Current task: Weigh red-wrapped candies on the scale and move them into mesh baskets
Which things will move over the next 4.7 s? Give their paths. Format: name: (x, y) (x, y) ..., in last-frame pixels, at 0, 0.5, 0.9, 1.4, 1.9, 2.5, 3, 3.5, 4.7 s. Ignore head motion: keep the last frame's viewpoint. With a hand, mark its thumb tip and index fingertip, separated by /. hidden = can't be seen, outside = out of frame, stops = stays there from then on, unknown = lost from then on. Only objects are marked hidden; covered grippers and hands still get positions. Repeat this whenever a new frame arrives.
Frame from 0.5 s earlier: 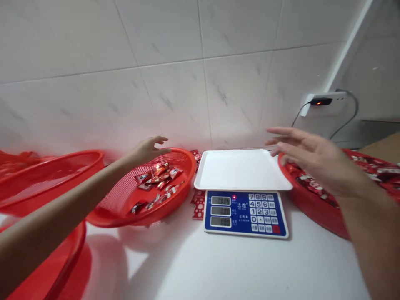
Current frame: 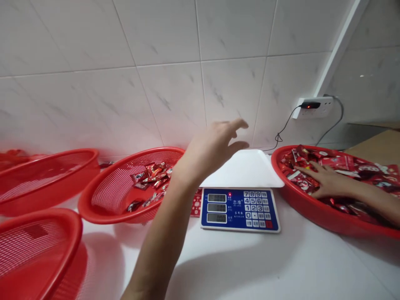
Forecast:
handful of red and yellow wrapped candies: hidden (326, 164) (296, 129) (232, 163) stops
large red candy packet: hidden hidden hidden hidden (248, 143) (242, 150) (238, 168) stops
handful of red-wrapped candies: hidden hidden hidden hidden hidden hidden hidden (314, 173) (263, 138)
left hand: (244, 142)/(247, 128) (210, 163)/(208, 154) (210, 163)/(209, 154) (209, 164)/(207, 155) (209, 164)/(208, 154) (209, 164)/(208, 153) (210, 162)/(208, 153) (209, 163)/(208, 153) (216, 159)/(215, 151)
right hand: (307, 193)/(296, 166) (315, 163)/(312, 159) (281, 139)/(280, 131) (228, 161)/(225, 156) (243, 130)/(241, 122) (229, 153)/(232, 144) (310, 183)/(291, 169) (309, 179)/(299, 168) (253, 131)/(267, 125)

